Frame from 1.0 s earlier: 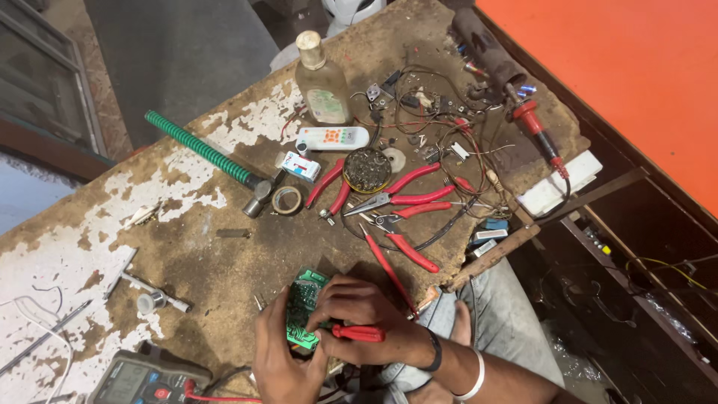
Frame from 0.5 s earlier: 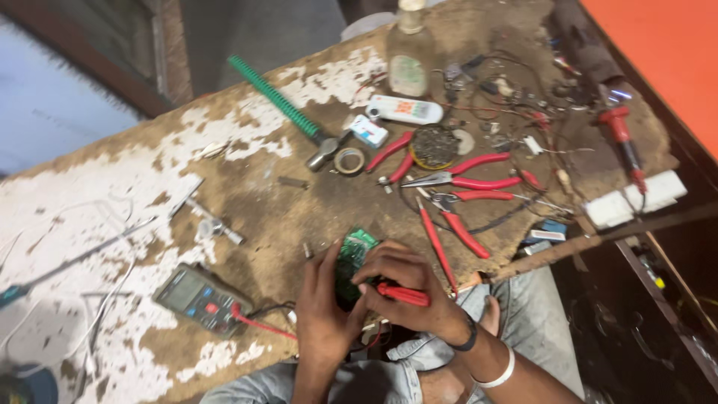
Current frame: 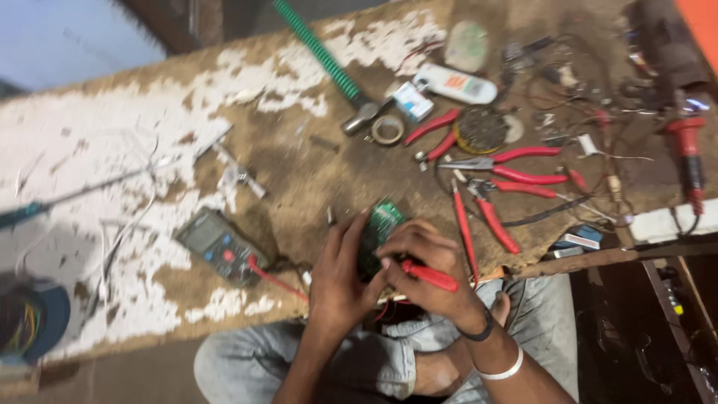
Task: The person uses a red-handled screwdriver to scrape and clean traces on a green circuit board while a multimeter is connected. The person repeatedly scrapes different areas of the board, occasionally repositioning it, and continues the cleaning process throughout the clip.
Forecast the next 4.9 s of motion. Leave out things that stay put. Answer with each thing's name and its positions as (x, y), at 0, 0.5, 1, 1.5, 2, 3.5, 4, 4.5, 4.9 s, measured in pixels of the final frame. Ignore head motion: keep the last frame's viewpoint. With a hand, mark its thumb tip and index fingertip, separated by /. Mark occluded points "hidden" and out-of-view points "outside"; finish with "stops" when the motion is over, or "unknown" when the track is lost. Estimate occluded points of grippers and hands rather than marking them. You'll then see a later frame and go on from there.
green circuit board: (381, 233) (364, 234) (356, 235) (359, 237) (365, 246) stops
red-handled screwdriver: (418, 270) (420, 264) (436, 254) (431, 256) (426, 258) (422, 258) stops
left hand: (388, 263)/(362, 211) (384, 267)/(332, 202) (376, 263)/(314, 203) (375, 263)/(336, 213) (385, 272)/(351, 220) (383, 272)/(356, 225) stops
right hand: (384, 261)/(382, 250) (384, 249)/(385, 241) (397, 239)/(405, 232) (392, 240)/(399, 235) (391, 242)/(395, 235) stops

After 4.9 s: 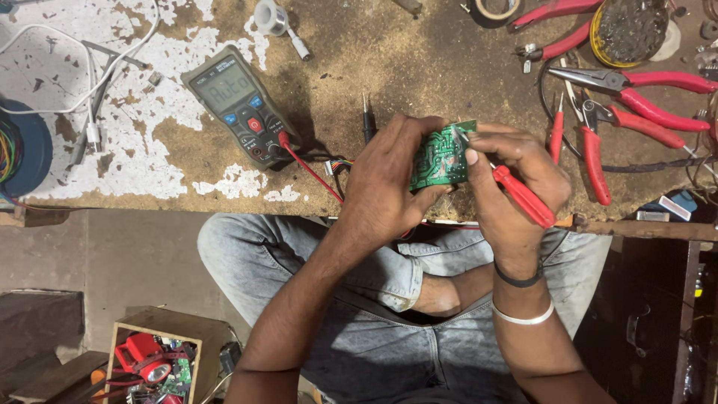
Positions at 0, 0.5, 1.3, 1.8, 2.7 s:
red-handled screwdriver: (509, 183) (512, 187) (526, 184) (492, 194) (480, 200)
right hand: (470, 149)/(478, 147) (470, 151)/(479, 144) (480, 148)/(493, 145) (457, 155)/(471, 146) (454, 165)/(462, 156)

